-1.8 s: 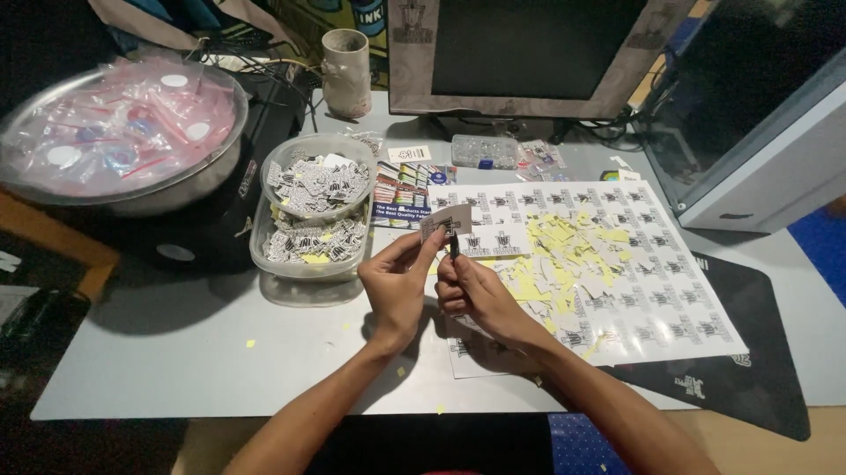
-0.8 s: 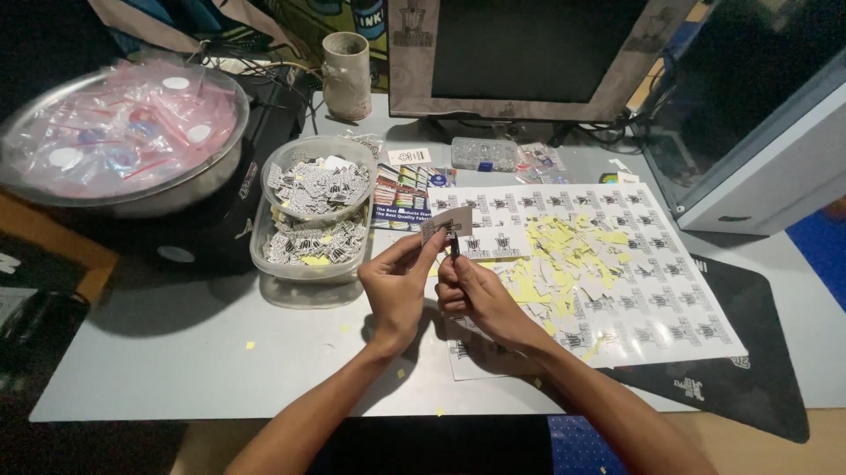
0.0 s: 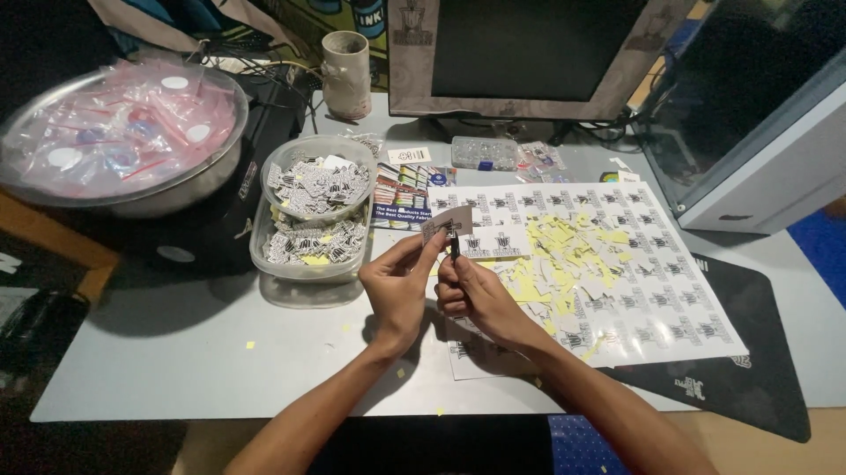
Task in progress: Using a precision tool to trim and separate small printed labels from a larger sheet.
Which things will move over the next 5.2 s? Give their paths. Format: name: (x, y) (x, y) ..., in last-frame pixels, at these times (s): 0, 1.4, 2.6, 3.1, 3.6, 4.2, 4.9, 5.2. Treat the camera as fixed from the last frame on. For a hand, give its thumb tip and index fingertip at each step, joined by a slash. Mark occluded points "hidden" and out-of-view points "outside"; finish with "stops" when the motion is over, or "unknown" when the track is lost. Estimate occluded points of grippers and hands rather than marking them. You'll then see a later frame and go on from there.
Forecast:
small black-bladed thread snips: (455, 252) (502, 251) (462, 257) (467, 254) stops
small printed logo label: (448, 224) (455, 250) (446, 239) (455, 247) stops
left hand: (444, 236)/(441, 230) (449, 236)/(445, 216) (437, 233)/(434, 220) (452, 242)/(448, 231) (456, 244)/(456, 239) (456, 241)/(458, 238) stops
right hand: (460, 258)/(447, 282) (474, 250)/(462, 244) (468, 255)/(437, 245) (465, 259)/(439, 248) (467, 259)/(439, 251) (469, 259)/(442, 251) (472, 265)/(452, 247) (471, 264)/(452, 246)

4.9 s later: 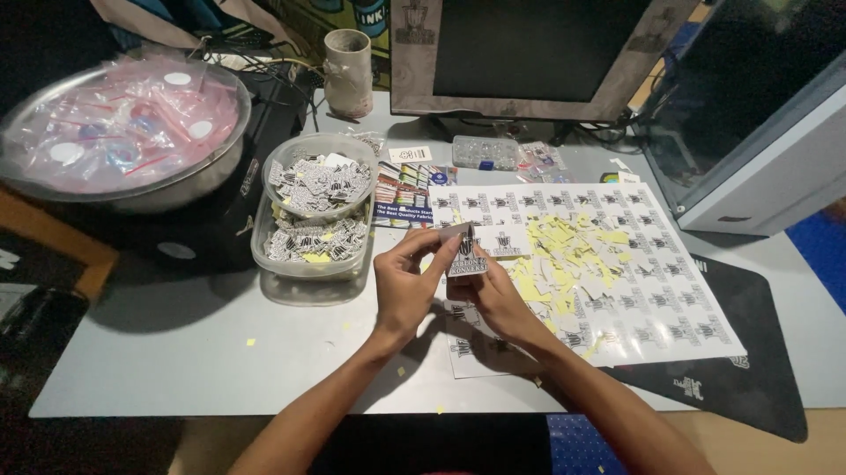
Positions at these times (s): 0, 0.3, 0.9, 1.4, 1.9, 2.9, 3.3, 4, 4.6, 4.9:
small black-bladed thread snips: (471, 251) (471, 247) (472, 247) (472, 247) (466, 248) (465, 249) (462, 251) (452, 253) (459, 248) (461, 247)
small printed logo label: (461, 249) (459, 249) (458, 251) (458, 251) (454, 248) (452, 247) (448, 247) (432, 241) (444, 234) (445, 235)
left hand: (459, 239)/(459, 236) (457, 239)/(458, 230) (455, 239)/(456, 232) (456, 240)/(457, 233) (451, 237)/(448, 220) (451, 236)/(427, 207) (449, 238)/(424, 209) (444, 233)/(414, 207) (452, 236)/(444, 224) (454, 237)/(444, 224)
right hand: (473, 264)/(453, 246) (472, 263)/(453, 245) (472, 253)/(439, 232) (474, 251)/(443, 232) (468, 259)/(438, 240) (465, 258)/(438, 244) (464, 259)/(434, 256) (455, 262)/(438, 287) (463, 255)/(448, 277) (465, 253)/(450, 278)

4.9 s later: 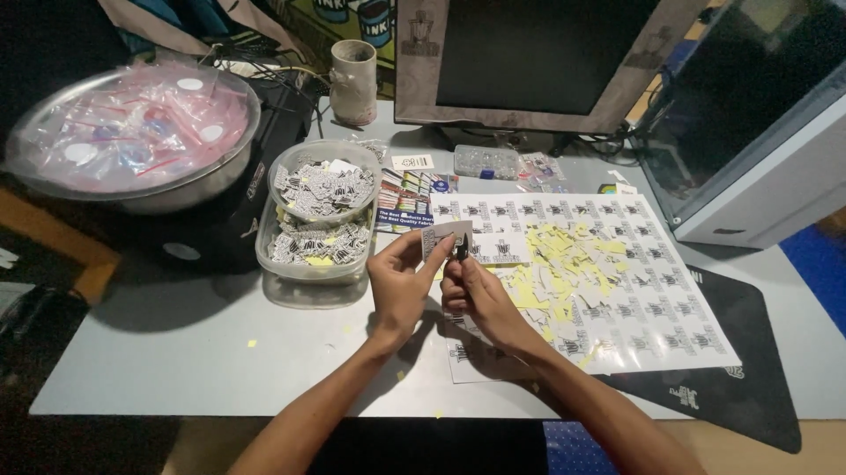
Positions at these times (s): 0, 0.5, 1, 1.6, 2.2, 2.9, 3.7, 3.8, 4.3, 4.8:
left hand: (457, 243)/(447, 230) (456, 243)/(448, 231) (454, 243)/(446, 229) (455, 243)/(446, 231) (459, 245)/(452, 231) (458, 245)/(451, 231) (450, 245)/(444, 232) (450, 244)/(444, 231) (448, 238)/(435, 218) (449, 238)/(439, 227)

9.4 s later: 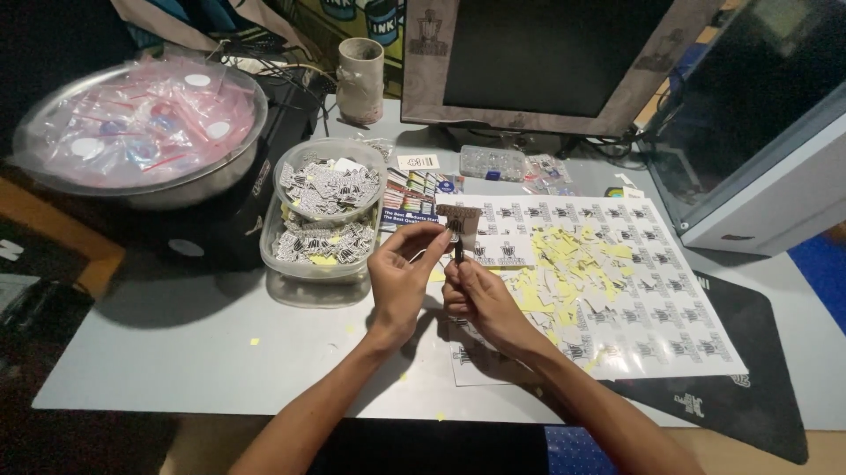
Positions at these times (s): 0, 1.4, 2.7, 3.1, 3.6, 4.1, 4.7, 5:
small black-bladed thread snips: (459, 255) (458, 257) (521, 251) (497, 246) (468, 257) stops
small printed logo label: (457, 226) (440, 217) (470, 258) (439, 237) (452, 243) (460, 247) stops
left hand: (448, 235)/(439, 226) (434, 230)/(420, 212) (478, 255)/(470, 238) (442, 232)/(432, 220) (448, 236)/(437, 222) (461, 247)/(446, 232) stops
right hand: (463, 263)/(452, 281) (461, 265)/(447, 284) (489, 249)/(478, 248) (502, 251)/(471, 252) (475, 260)/(440, 278) (476, 260)/(452, 278) stops

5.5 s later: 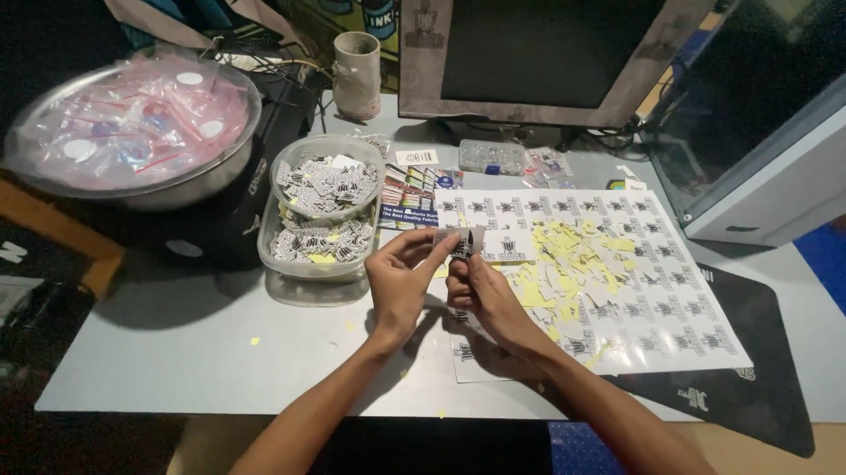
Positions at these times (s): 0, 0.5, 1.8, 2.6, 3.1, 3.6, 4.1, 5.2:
small black-bladed thread snips: (471, 251) (471, 250) (488, 240) (533, 239) (515, 254) (514, 250) (473, 243) (460, 254)
small printed logo label: (459, 243) (460, 242) (449, 239) (463, 249) (459, 248) (471, 232) (456, 217) (454, 218)
left hand: (458, 242)/(443, 230) (460, 243)/(444, 231) (450, 239)/(433, 219) (467, 249)/(444, 221) (465, 248)/(442, 221) (471, 248)/(441, 218) (442, 232)/(436, 215) (444, 234)/(437, 221)
right hand: (476, 254)/(457, 276) (476, 254)/(458, 279) (497, 245)/(469, 256) (504, 243)/(497, 241) (472, 261)/(470, 254) (469, 251)/(469, 247) (470, 253)/(443, 243) (464, 259)/(449, 281)

